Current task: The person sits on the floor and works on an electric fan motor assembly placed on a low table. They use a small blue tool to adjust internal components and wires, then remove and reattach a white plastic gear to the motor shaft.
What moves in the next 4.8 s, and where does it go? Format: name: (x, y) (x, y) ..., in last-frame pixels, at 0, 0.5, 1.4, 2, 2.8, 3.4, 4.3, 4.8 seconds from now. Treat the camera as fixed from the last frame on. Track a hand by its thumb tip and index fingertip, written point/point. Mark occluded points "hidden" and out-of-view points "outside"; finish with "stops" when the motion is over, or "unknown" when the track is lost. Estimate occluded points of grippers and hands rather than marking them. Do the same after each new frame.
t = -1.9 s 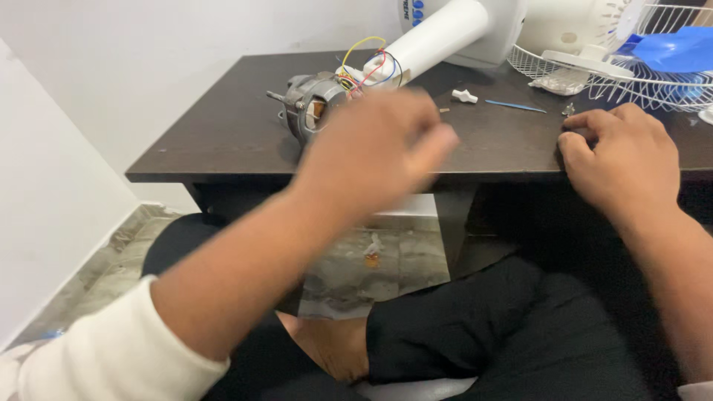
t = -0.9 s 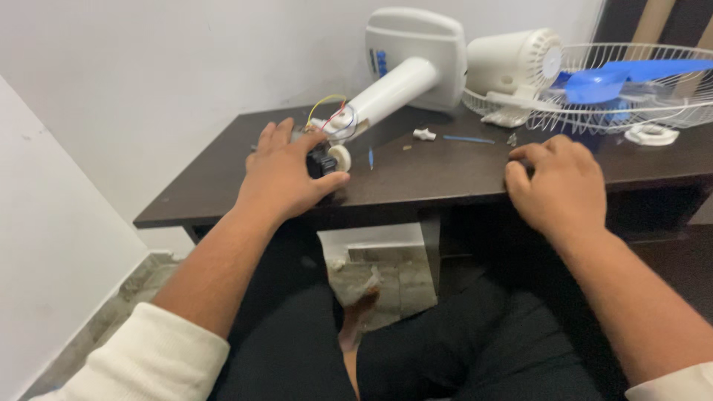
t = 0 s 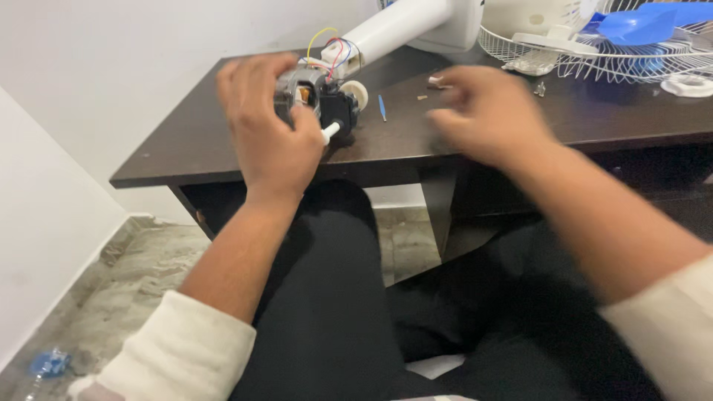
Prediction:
gray metal fan motor: (306, 96) (284, 98) (280, 121) (278, 119) (281, 120) stops
black gearbox cover with white shaft: (333, 125) (326, 122) (333, 133) (328, 135) (331, 135) (334, 128) (335, 136) (338, 143)
left hand: (308, 104)/(306, 68) (340, 145)/(331, 142) (349, 151)/(324, 134) (340, 150)/(328, 139) (344, 151)/(329, 142) (336, 154)/(327, 139) (339, 154)/(324, 141) (351, 155)/(326, 138)
right hand: (446, 119)/(446, 85) (346, 93)/(344, 86) (351, 111)/(348, 102) (350, 112)/(337, 99) (353, 113)/(344, 97) (354, 119)/(339, 94) (363, 133)/(364, 120) (367, 142)/(365, 127)

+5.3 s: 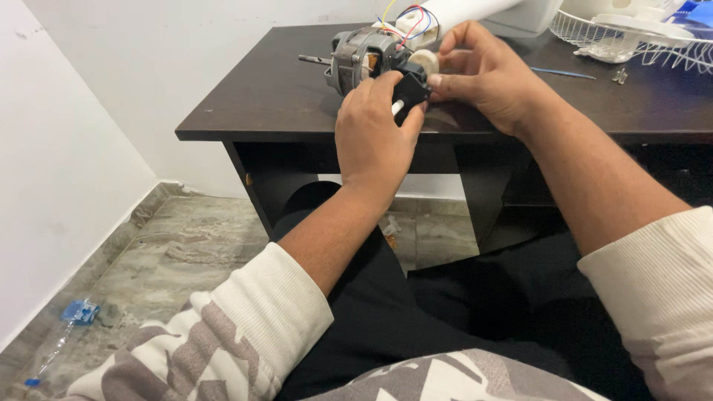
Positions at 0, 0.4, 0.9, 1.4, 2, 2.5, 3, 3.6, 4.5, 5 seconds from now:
gray metal fan motor: (367, 60) (360, 61) (365, 59) (371, 64) (381, 66) stops
black gearbox cover with white shaft: (407, 97) (402, 93) (390, 99) (391, 107) (427, 105) (457, 133) (451, 148) (451, 146) (445, 157) (465, 147)
left hand: (423, 105)/(398, 78) (419, 103)/(393, 80) (398, 91)/(386, 88) (387, 101)/(381, 106) (415, 94)/(420, 84) (438, 119)/(452, 125) (423, 124)/(443, 142) (427, 126)/(446, 141) (425, 129)/(443, 149) (429, 105)/(454, 129)
right hand: (432, 79)/(434, 54) (416, 61)/(411, 63) (422, 64)/(418, 63) (431, 61)/(427, 59) (486, 51)/(484, 42) (468, 137)/(473, 100) (461, 156)/(461, 138) (458, 158)/(459, 138) (455, 165)/(458, 153) (479, 148)/(485, 140)

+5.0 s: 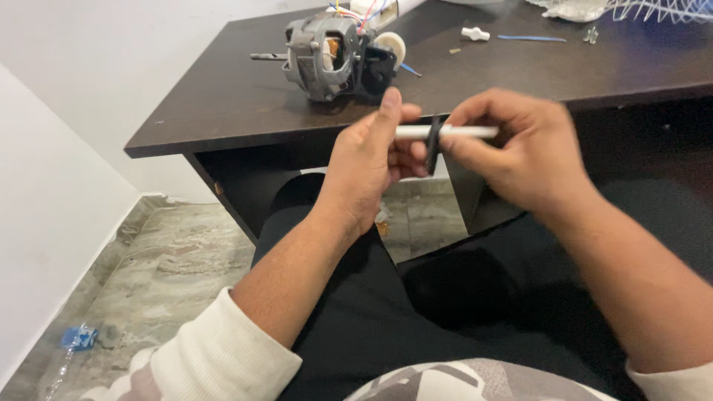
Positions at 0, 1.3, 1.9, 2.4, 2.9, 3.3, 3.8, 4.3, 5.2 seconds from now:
gray metal fan motor: (330, 57) (330, 57) (339, 57) (318, 65) (313, 61) (325, 47) (305, 34) (299, 36) (306, 40)
small blue pry tool: (409, 69) (409, 69) (409, 69) (406, 70) (393, 81) (395, 104) (413, 123) (400, 71) (343, 76)
left hand: (389, 95)/(421, 116) (314, 28)/(324, 57) (323, 26)/(302, 27) (303, 30)/(295, 41) (321, 7)/outside (371, 64)/(326, 12) (323, 42)/(310, 8) (298, 45)/(296, 8) (305, 50)/(304, 15)
right hand: (449, 135)/(455, 125) (637, 41)/(629, 43) (413, 49)/(414, 42) (433, 75)/(414, 68) (408, 126)/(409, 79) (420, 130)/(408, 94) (421, 124)/(417, 110) (393, 69)/(389, 71) (363, 52)/(347, 69)

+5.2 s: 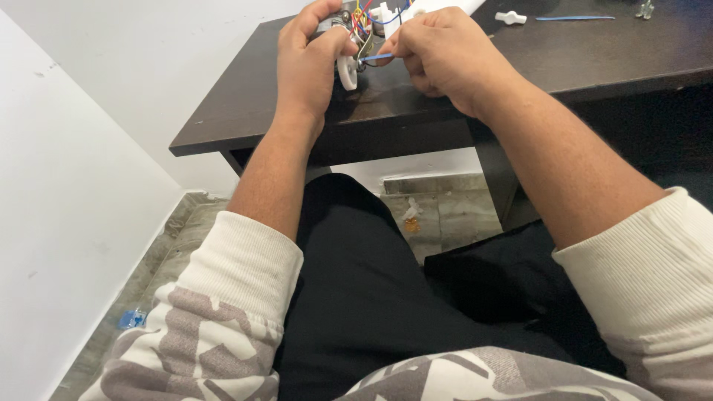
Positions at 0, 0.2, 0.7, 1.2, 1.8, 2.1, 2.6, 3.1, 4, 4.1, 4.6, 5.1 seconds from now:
small blue pry tool: (384, 57) (387, 58) (382, 62) (372, 68) (373, 68) (374, 68) (379, 68) (377, 64) (374, 72) stops
left hand: (342, 43)/(341, 9) (345, 44)/(342, 11) (341, 37)/(343, 9) (345, 52)/(341, 30) (346, 52)/(340, 20) stops
right hand: (399, 42)/(382, 59) (403, 40)/(384, 58) (393, 48)/(378, 62) (385, 58)/(381, 68) (386, 66)/(380, 66) (387, 60)/(385, 65) (385, 68)/(388, 67) (384, 68)/(384, 64) (386, 61)/(387, 78) (387, 62)/(388, 77) (386, 65)/(388, 77) (384, 69)/(388, 75)

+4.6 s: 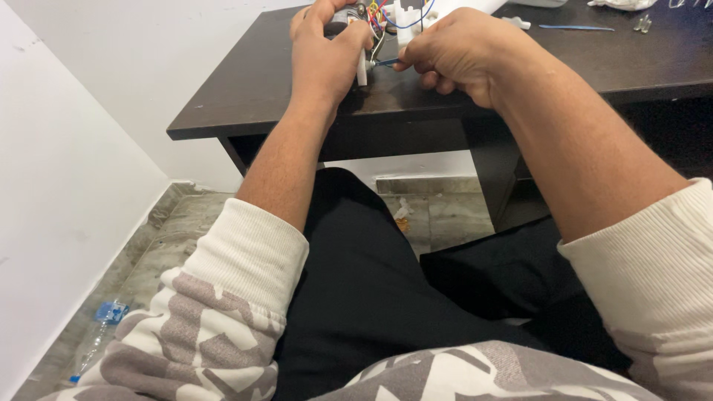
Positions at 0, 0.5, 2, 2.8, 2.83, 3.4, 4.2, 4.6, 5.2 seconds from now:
left hand: (363, 40)/(353, 4) (365, 43)/(355, 6) (356, 36)/(355, 25) (358, 39)/(359, 23) (358, 39)/(359, 22) (360, 40)/(355, 10) (363, 37)/outside stops
right hand: (403, 55)/(403, 68) (401, 60)/(404, 66) (395, 51)/(391, 68) (401, 39)/(399, 71) (406, 35)/(399, 72) (410, 64)/(400, 70) (408, 52)/(405, 69) (405, 58)/(398, 71) (415, 71)/(398, 60)

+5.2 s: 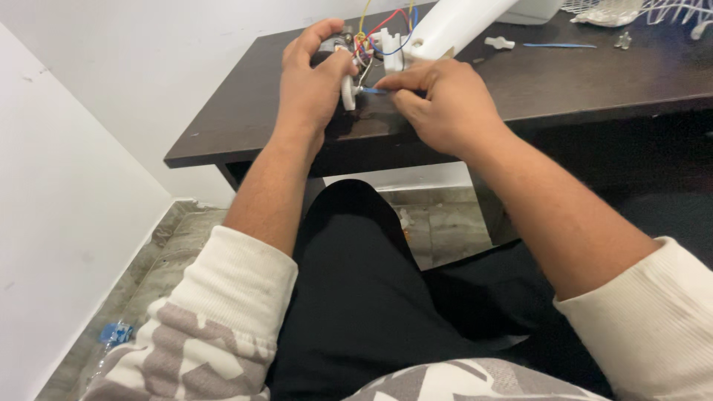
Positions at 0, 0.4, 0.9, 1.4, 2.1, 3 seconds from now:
right hand: (399, 95)/(383, 86) (387, 92)/(380, 81) (390, 75)/(378, 92) (391, 84)/(383, 89) (390, 82)/(386, 85) (389, 75)/(385, 91)

